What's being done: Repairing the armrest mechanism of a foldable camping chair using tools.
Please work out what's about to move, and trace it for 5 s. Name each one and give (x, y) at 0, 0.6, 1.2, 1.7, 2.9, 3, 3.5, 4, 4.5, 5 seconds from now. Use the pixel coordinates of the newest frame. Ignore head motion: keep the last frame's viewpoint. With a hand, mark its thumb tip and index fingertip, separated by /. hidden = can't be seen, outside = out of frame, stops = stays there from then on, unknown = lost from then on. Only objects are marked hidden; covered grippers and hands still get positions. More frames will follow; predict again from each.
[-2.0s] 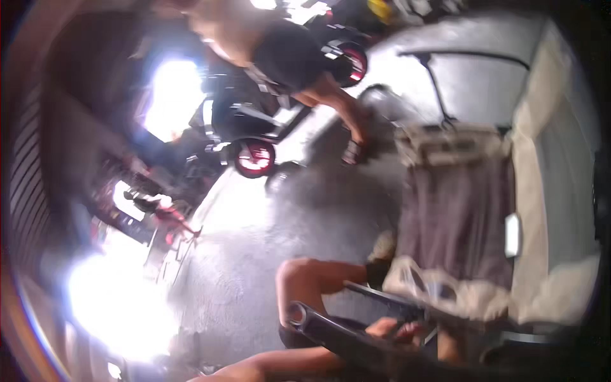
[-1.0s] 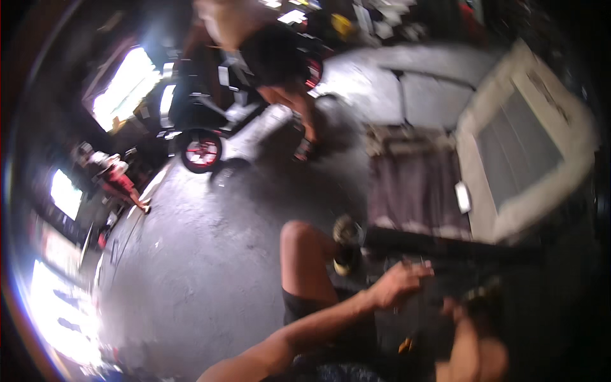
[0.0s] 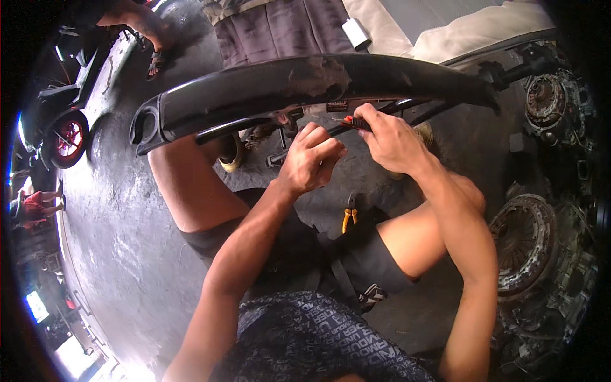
red and black handled pliers: (358, 122) (344, 127) (342, 134) (338, 134) (331, 129) (331, 129) (326, 129) (325, 131) (352, 160) (346, 192)
left hand: (336, 154)/(338, 150) (333, 159)/(330, 157) (336, 165)/(336, 160) (337, 164)/(335, 159) (333, 159)/(331, 157) (333, 158)/(331, 156) (331, 157)/(330, 156) (332, 156)/(331, 155) (333, 181)/(331, 180) (307, 188)/(304, 185)
right hand: (363, 131)/(362, 115) (335, 130)/(338, 127) (333, 134)/(338, 129) (335, 137)/(338, 130) (332, 133)/(337, 127) (332, 133)/(336, 128) (328, 131)/(332, 127) (327, 136)/(330, 129) (353, 165)/(356, 161) (345, 192)/(348, 191)

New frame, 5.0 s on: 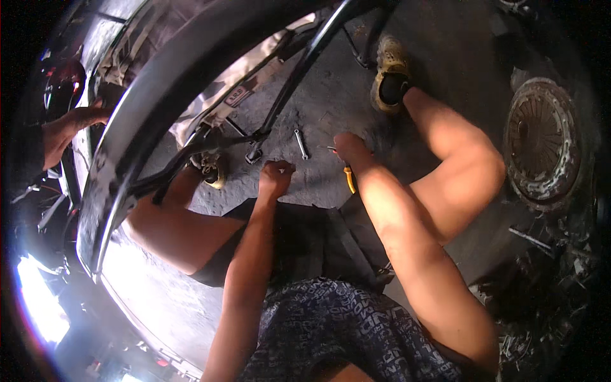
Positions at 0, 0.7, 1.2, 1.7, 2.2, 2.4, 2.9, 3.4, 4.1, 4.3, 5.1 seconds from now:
small bent wire clip: hidden hidden (248, 136) hidden hidden hidden (250, 121) (249, 114) (248, 105) hidden hidden
left hand: (292, 167)/(289, 165) (281, 176)/(272, 161) (216, 176)/(225, 171) (230, 131)/(245, 119) (239, 127)/(249, 115) (251, 137)/(262, 125) (238, 132)/(247, 125) (240, 115)/(242, 113) (244, 111)/(249, 107) (241, 112)/(245, 105) (242, 113)/(243, 106)
right hand: (337, 149)/(340, 146) (305, 126)/(307, 122) (236, 136)/(237, 119) (234, 117)/(235, 115) (248, 125)/(248, 119) (241, 125)/(249, 115) (253, 107)/(256, 103) (251, 117)/(251, 105) (252, 100)/(265, 99) (251, 107)/(255, 101) (239, 97)/(241, 93)

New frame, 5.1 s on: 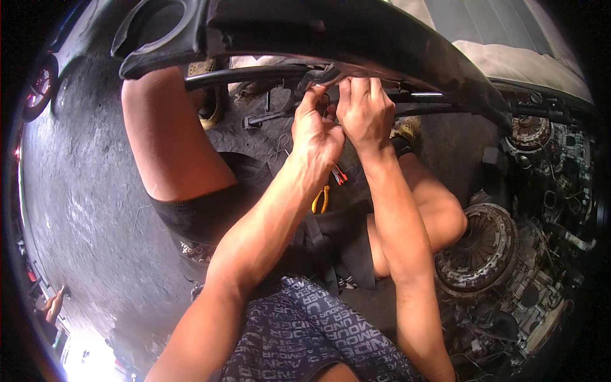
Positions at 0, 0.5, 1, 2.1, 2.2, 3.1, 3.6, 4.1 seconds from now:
left hand: (318, 86)/(321, 82) (319, 88)/(324, 89) (317, 77)/(327, 80) (321, 91)/(326, 91) (328, 80)/(331, 82) (334, 79)/(327, 72) (333, 79)/(327, 74) (327, 71)/(330, 72)
right hand: (343, 77)/(347, 76) (355, 84)/(356, 91) (339, 93)/(345, 80) (358, 100)/(352, 90) (355, 83)/(351, 74) (333, 67)/(323, 60) (340, 67)/(331, 63) (344, 69)/(337, 65)

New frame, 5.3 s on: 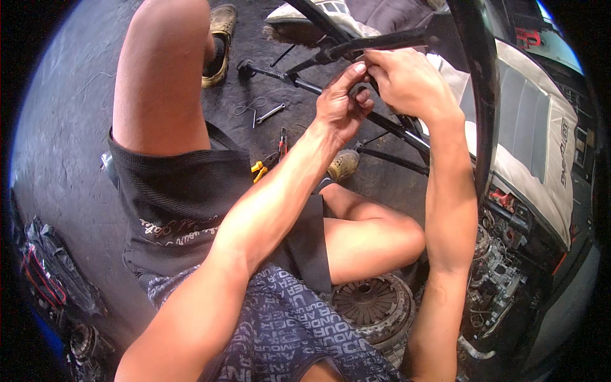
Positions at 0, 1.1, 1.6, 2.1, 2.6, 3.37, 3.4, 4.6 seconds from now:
small bent wire clip: (365, 61) (362, 61) (361, 65) (354, 71) (356, 72) (351, 69) (352, 70) (345, 63)
left hand: (358, 67)/(363, 68) (360, 66)/(362, 67) (358, 68)/(361, 70) (352, 76)/(348, 74) (353, 82)/(348, 81) (350, 80)/(347, 79) (350, 79)/(347, 79) (341, 64)/(339, 61)
right hand: (376, 65)/(377, 65) (374, 63)/(374, 55) (377, 64)/(372, 59) (386, 85)/(387, 79) (368, 71)/(361, 72) (359, 80)/(355, 74) (359, 79)/(355, 75) (344, 75)/(339, 73)

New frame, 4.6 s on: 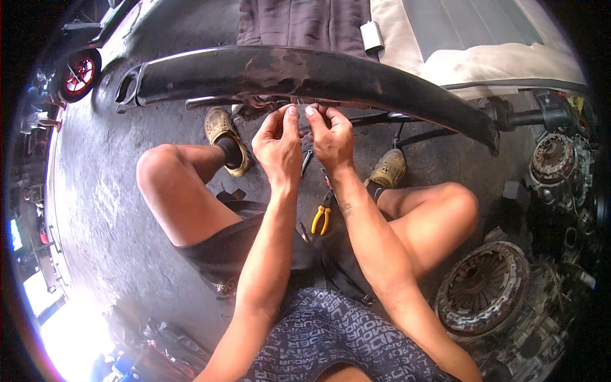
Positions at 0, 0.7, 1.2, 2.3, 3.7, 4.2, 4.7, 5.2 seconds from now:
left hand: (291, 110)/(292, 107) (290, 102)/(294, 104) (293, 108)/(293, 110) (303, 114)/(303, 115) (303, 103)/(302, 101) (300, 103)/(300, 100) (305, 109)/(298, 102) (305, 111)/(300, 102)
right hand: (308, 110)/(305, 112) (302, 112)/(306, 110) (311, 115)/(314, 111) (315, 107)/(316, 101) (320, 96)/(316, 90) (319, 102)/(315, 93) (317, 98)/(310, 93) (321, 97)/(315, 94)

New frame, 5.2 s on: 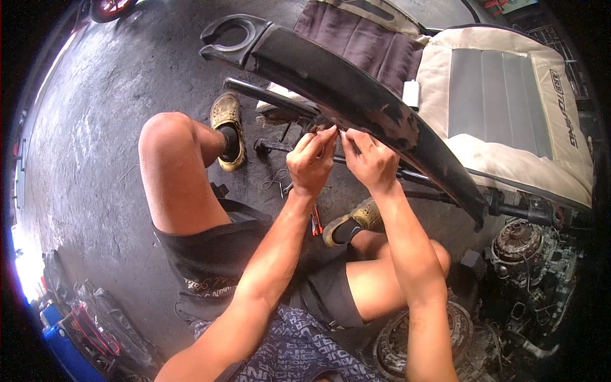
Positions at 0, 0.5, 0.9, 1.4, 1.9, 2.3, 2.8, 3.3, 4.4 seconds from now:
small bent wire clip: (338, 128) (337, 132) (340, 130) (340, 128) (341, 120) (340, 121) (345, 118) (340, 118) (332, 122)
left hand: (330, 139)/(331, 129) (332, 139)/(331, 135) (335, 139)/(335, 134) (335, 138)/(333, 130) (341, 130)/(338, 126) (341, 133)/(336, 133) (342, 133)/(338, 126) (343, 133)/(338, 125) (325, 146)/(321, 139)
right hand: (351, 132)/(348, 128) (350, 141)/(342, 133) (351, 138)/(343, 129) (350, 138)/(342, 122) (349, 125)/(348, 119) (350, 118)/(353, 110) (354, 115)/(357, 108) (355, 115)/(355, 109) (366, 153)/(363, 143)

